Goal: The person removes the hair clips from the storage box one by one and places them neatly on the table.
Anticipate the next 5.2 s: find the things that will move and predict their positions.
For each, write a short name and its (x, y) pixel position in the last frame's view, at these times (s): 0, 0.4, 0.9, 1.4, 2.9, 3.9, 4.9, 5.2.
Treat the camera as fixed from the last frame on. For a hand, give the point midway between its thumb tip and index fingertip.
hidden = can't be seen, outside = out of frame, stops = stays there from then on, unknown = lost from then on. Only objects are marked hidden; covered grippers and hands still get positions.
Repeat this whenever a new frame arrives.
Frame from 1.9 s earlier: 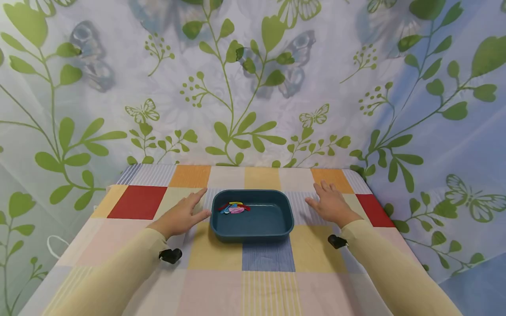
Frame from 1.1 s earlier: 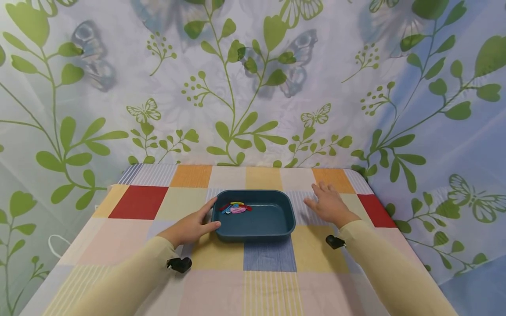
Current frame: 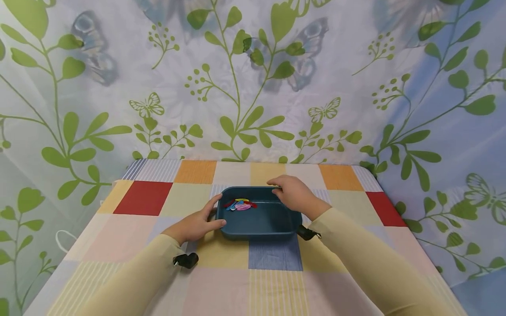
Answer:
red hair clip: (252, 205) (252, 205) (252, 205) hidden hidden (285, 181) (306, 199) (305, 200)
right hand: (274, 189) (260, 195) (255, 199) (253, 206) (247, 206) (285, 180) (307, 199) (307, 202)

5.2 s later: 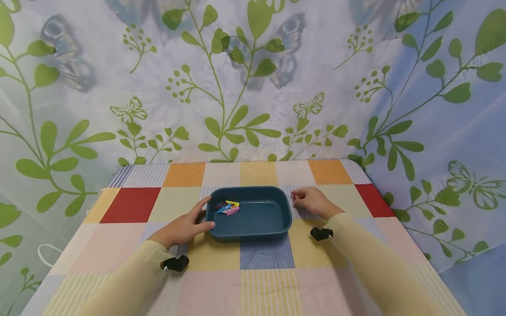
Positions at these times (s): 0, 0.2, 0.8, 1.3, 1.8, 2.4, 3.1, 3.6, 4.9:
right hand: (296, 199) (296, 200) (297, 200) (297, 201) (297, 200) (298, 199) (276, 180) (256, 184) (236, 195)

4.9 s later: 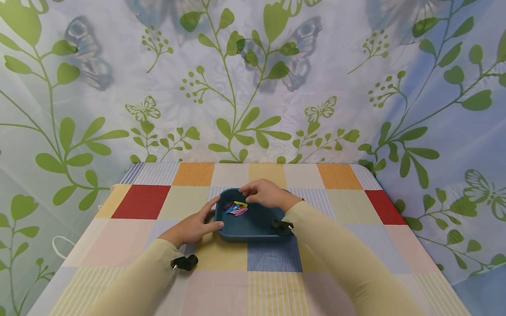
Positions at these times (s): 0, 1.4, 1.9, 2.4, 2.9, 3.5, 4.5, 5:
right hand: (246, 196) (241, 209) (244, 213) (243, 213) stops

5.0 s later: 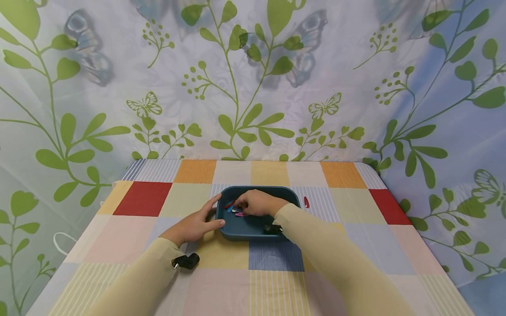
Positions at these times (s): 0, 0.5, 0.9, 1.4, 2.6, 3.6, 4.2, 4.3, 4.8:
light blue hair clip: (236, 208) (238, 207) (243, 201) (255, 189) (300, 183) (313, 196) (313, 201) stops
right hand: (242, 210) (240, 207) (244, 200) (255, 188) (301, 181) (315, 195) (315, 200) stops

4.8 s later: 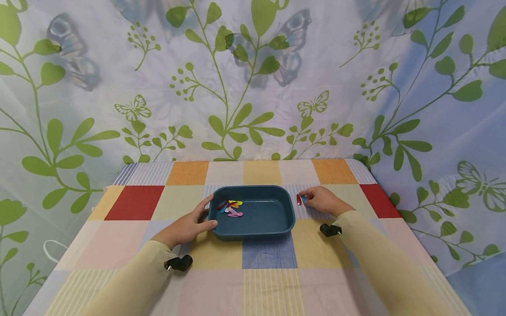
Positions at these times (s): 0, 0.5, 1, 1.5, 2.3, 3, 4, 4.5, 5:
right hand: (306, 200) (307, 200) (307, 200) (307, 200) (308, 195) (294, 183) (267, 184) (257, 188) (249, 192)

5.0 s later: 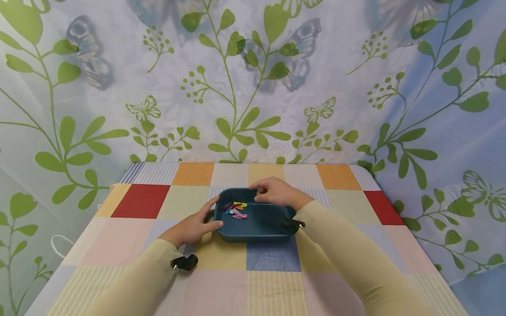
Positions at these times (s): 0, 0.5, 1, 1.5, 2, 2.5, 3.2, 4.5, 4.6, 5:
pale pink hair clip: (237, 212) (237, 212) (237, 212) (237, 212) (237, 212) (238, 213) (237, 213) (257, 193) (261, 190) (278, 187)
right hand: (255, 194) (250, 198) (246, 203) (243, 210) (241, 215) (242, 216) (239, 215) (258, 193) (261, 190) (276, 182)

